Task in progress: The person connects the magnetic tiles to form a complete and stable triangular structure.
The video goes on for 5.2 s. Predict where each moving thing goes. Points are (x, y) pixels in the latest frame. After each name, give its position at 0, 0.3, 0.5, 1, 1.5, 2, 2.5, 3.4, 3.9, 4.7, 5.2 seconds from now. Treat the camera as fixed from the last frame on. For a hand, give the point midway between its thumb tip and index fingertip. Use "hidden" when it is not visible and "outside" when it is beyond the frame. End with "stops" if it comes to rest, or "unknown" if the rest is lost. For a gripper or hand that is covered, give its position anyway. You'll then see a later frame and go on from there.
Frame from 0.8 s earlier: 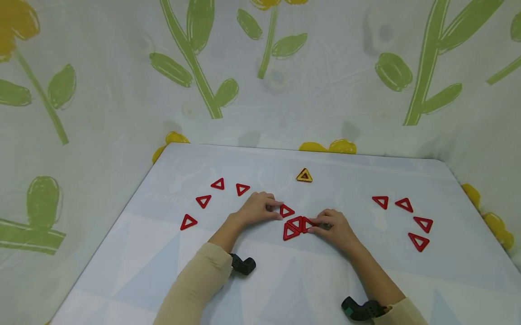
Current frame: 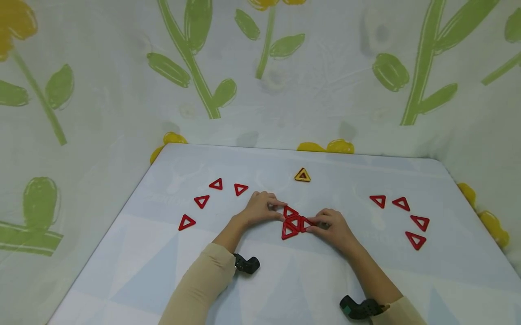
left hand: (284, 213) (286, 210) (288, 210) (288, 211) (286, 212) (286, 216) (286, 217) (288, 216) (290, 217) (295, 221) (291, 215)
right hand: (306, 227) (307, 226) (307, 226) (308, 225) (308, 227) (311, 225) (312, 223) (307, 221) (305, 223) (303, 226) (296, 233)

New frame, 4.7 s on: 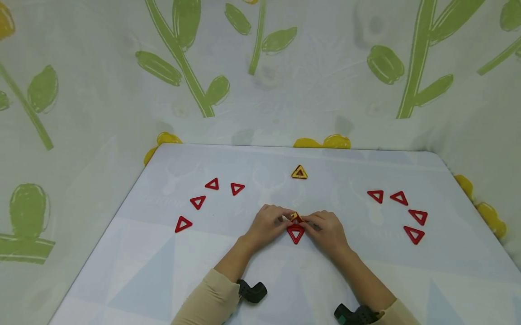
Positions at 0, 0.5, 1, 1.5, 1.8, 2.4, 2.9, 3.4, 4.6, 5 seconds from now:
red and yellow magnetic triangle assembly: (296, 226) (295, 225) (299, 224) (299, 221) (299, 221) (297, 221) (296, 222) (296, 216) (299, 194) (299, 187)
left hand: (292, 220) (288, 213) (288, 216) (289, 222) (289, 223) (289, 224) (289, 225) (290, 222) (291, 197) (293, 190)
right hand: (300, 224) (293, 231) (302, 228) (309, 224) (310, 224) (305, 222) (301, 224) (302, 222) (303, 196) (304, 188)

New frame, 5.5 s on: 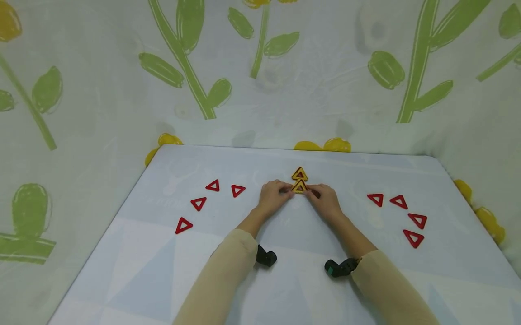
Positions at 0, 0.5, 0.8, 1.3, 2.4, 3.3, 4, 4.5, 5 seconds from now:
red triangular magnetic tile: (237, 190) (237, 190) (237, 190) hidden (240, 191) (246, 198) (257, 207) (264, 212) (272, 215)
red triangular magnetic tile: (376, 199) (376, 199) (376, 199) hidden (376, 197) (365, 203) (357, 208) (347, 213) (338, 219)
left hand: (292, 191) (286, 197) (278, 198) (256, 194) (237, 191) (244, 199) (254, 206) (261, 211) (269, 215)
right hand: (304, 190) (315, 193) (326, 195) (349, 200) (376, 196) (365, 203) (358, 206) (348, 213) (339, 220)

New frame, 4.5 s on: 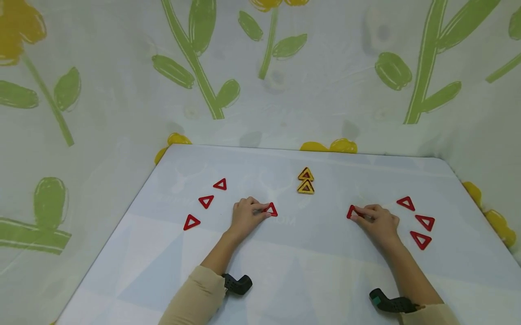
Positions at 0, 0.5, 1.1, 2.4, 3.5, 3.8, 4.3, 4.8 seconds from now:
red triangular magnetic tile: (270, 210) (278, 214) (287, 218) (300, 224) stops
red triangular magnetic tile: (353, 213) (344, 218) (333, 223) (316, 227) stops
left hand: (268, 210) (275, 214) (284, 218) (298, 224) stops
right hand: (355, 213) (345, 220) (333, 226) (315, 228) (313, 228) (313, 227) (321, 231) (345, 232)

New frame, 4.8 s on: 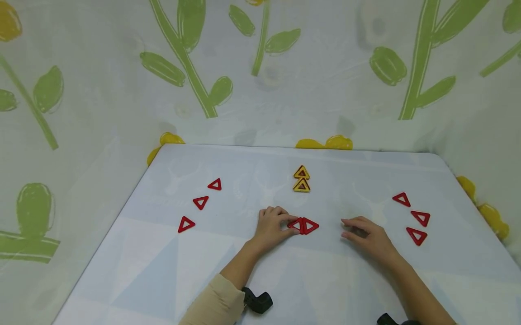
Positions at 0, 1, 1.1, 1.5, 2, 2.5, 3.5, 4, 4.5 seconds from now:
red triangular magnetic tile: (417, 236) (417, 236) (417, 236) (417, 238) (408, 240) (402, 240) (376, 233) (359, 232) (347, 233)
right hand: (341, 231) (409, 234) (413, 236) (415, 239) (408, 239) (402, 240) (374, 234) (357, 232) (345, 234)

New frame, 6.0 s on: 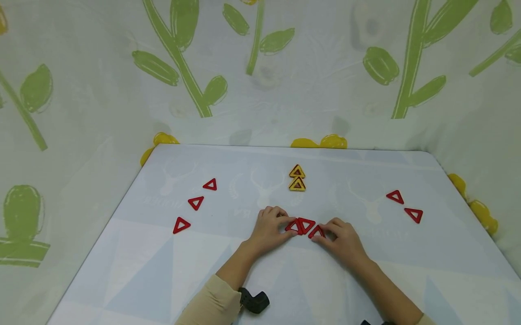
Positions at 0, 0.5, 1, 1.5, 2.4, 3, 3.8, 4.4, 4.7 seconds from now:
red triangular magnetic tile: (414, 215) (414, 215) (414, 215) (414, 215) (414, 215) (414, 215) (415, 214) (411, 219) (402, 222)
right hand: (314, 235) (313, 236) (314, 236) (322, 232) (370, 221) (404, 218) (418, 216) (415, 222) (406, 224)

